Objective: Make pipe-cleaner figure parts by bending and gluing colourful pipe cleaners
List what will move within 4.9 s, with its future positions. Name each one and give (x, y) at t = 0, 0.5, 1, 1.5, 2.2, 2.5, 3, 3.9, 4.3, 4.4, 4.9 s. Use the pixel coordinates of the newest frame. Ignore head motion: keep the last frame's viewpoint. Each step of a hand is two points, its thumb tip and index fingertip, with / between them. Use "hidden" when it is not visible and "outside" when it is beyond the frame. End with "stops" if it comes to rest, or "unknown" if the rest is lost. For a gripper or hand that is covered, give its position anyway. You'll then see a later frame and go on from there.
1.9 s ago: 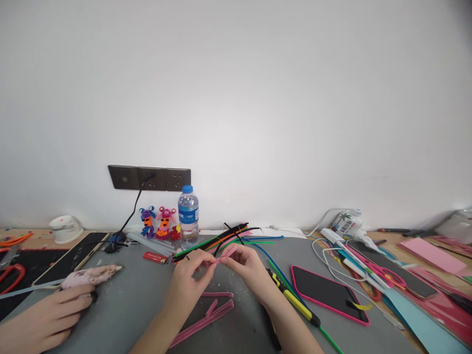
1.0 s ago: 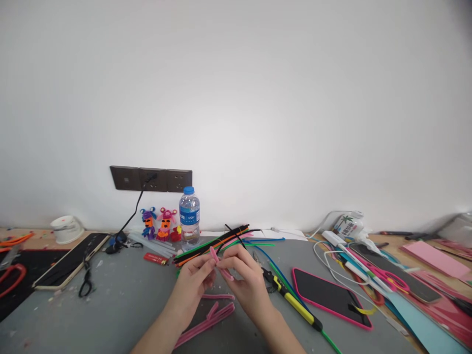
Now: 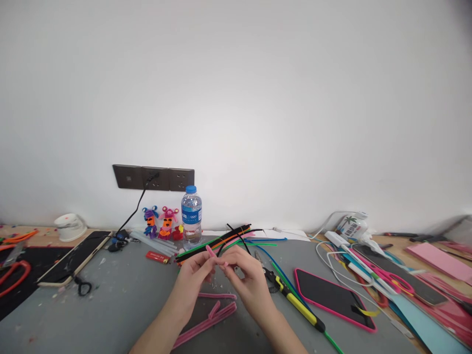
bent pink pipe cleaner: (216, 260) (224, 270) (225, 277) (224, 271) (221, 272) (221, 272) (218, 265) (223, 264) stops
short folded pink pipe cleaner: (215, 310) (215, 310) (215, 310) (215, 310) (215, 310) (215, 310) (215, 310) (214, 261) (218, 265) stops
left hand: (218, 255)/(219, 266) (230, 273)/(225, 286) (231, 280)/(227, 289) (230, 272)/(228, 296) (223, 275)/(210, 293) (222, 272)/(210, 290) (219, 263)/(216, 264) (215, 254)/(215, 259) (222, 262)/(222, 266) stops
right hand: (224, 262)/(217, 266) (226, 265)/(223, 269) (223, 270)/(226, 268) (226, 261)/(226, 259) (222, 267)/(222, 273) (223, 268)/(226, 273) (222, 265)/(227, 272) (219, 269)/(227, 275) (221, 262)/(227, 269) stops

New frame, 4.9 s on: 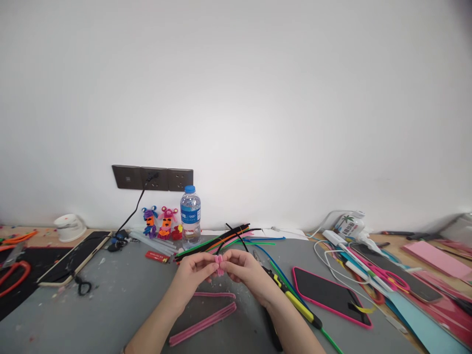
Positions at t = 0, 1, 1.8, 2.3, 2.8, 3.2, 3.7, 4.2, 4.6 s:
bent pink pipe cleaner: (221, 263) (223, 262) (226, 255) (225, 255) (220, 262) (222, 258) (215, 262) (225, 254) (212, 263)
short folded pink pipe cleaner: (217, 264) (212, 260) (214, 266) (211, 257) (216, 263) (213, 269) (211, 264) (210, 262) (201, 253)
left hand: (221, 262)/(221, 264) (218, 258)/(216, 262) (217, 262)/(208, 268) (214, 257)/(209, 256) (220, 258)/(220, 263) (216, 256)/(213, 264) (215, 256)/(212, 261) (213, 252)/(211, 258) (201, 244)/(200, 245)
right hand: (219, 263)/(223, 267) (219, 265)/(218, 261) (223, 257)/(220, 254) (224, 258)/(219, 249) (219, 266)/(213, 259) (218, 263)/(223, 262) (215, 260)/(218, 267) (233, 243)/(237, 248) (218, 263)/(218, 261)

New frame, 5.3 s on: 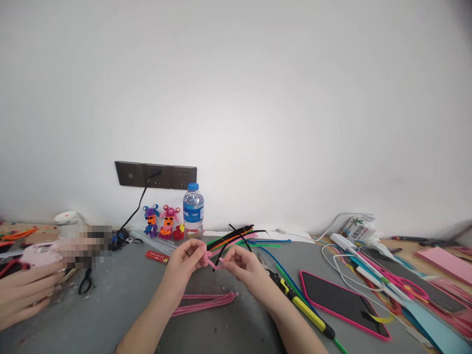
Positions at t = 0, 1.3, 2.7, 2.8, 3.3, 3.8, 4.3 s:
bent pink pipe cleaner: (216, 265) (230, 247) (237, 252) (237, 253) (241, 263) (241, 266) (239, 258)
short folded pink pipe cleaner: (206, 256) (215, 261) (219, 263) (222, 266) stops
left hand: (207, 244)/(205, 249) (217, 255)/(213, 258) (219, 255)/(216, 259) (220, 257)/(217, 261) stops
right hand: (221, 260)/(227, 265) (227, 251)/(227, 258) (226, 260)/(229, 265) (229, 261)/(232, 267) (230, 269)/(236, 272) (232, 271)/(236, 275) (233, 258)/(237, 263)

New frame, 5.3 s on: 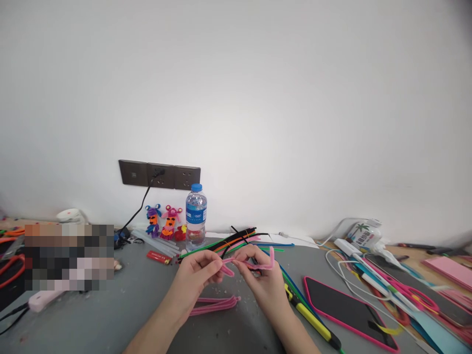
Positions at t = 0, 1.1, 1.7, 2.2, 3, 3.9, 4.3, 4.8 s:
bent pink pipe cleaner: (248, 265) (244, 264) (240, 266) (238, 267) (236, 265) (239, 270) stops
short folded pink pipe cleaner: (226, 270) (223, 266) (218, 259) (215, 261) (213, 260) (215, 258) (216, 261) (217, 264)
left hand: (224, 259)/(222, 267) (221, 259)/(219, 256) (224, 264)/(221, 253) (226, 264)/(221, 270) (222, 259)/(216, 266) (215, 254)/(214, 253) (217, 255)/(215, 256) (220, 257)/(217, 258)
right hand: (236, 259)/(238, 266) (232, 265)/(235, 273) (227, 264)/(231, 269) (226, 265)/(229, 270) (225, 262)/(228, 268) (229, 266)/(234, 271) (228, 269)/(232, 273) (230, 271)/(233, 274)

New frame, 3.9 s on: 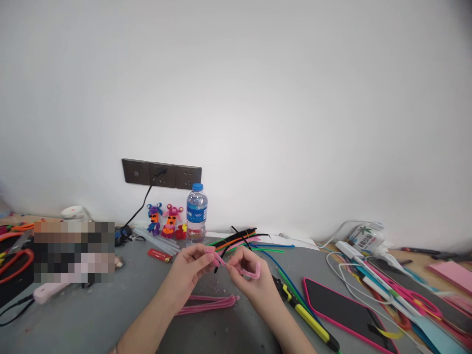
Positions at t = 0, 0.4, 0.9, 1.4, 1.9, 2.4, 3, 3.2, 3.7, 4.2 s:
bent pink pipe cleaner: (237, 269) (238, 271) (238, 272) (238, 272) (237, 271) (237, 273) (238, 274) (238, 275) (242, 279) (241, 271)
short folded pink pipe cleaner: (214, 257) (215, 260) (216, 262) (216, 261) (214, 260) (213, 262) (215, 268) (216, 270) (220, 280) (215, 268)
left hand: (214, 253)/(213, 252) (216, 253)/(214, 255) (219, 256)/(216, 257) (217, 255)/(215, 258) (217, 254)/(214, 258) (215, 253)/(213, 260) (218, 256)/(214, 265) (219, 259)/(214, 268) (226, 269)/(219, 274) (221, 259)/(217, 262)
right hand: (228, 265)/(233, 271) (227, 268)/(230, 272) (228, 270)/(231, 273) (229, 269)/(231, 273) (227, 268)/(229, 271) (224, 269)/(228, 272) (222, 272)/(228, 279) (222, 275)/(227, 282) (226, 290)/(231, 295) (228, 273)/(231, 277)

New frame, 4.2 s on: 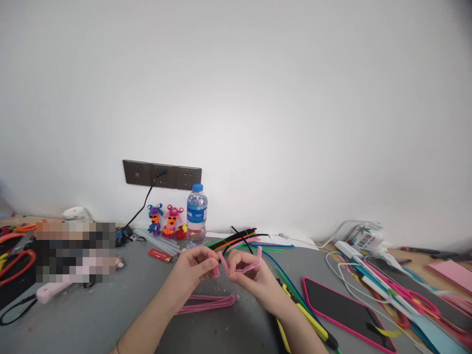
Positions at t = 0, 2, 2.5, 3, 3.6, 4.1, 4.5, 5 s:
bent pink pipe cleaner: (241, 270) (223, 257) (224, 257) (221, 253) (226, 256) (227, 267) (228, 253) (224, 257)
short folded pink pipe cleaner: (215, 267) (230, 291) stops
left hand: (221, 259)/(217, 262) (213, 250)/(210, 261) (212, 250)/(210, 260) (212, 248)/(210, 260) (229, 268)/(223, 280) (232, 281)/(228, 290) (218, 258)/(215, 258) (214, 253)/(214, 255)

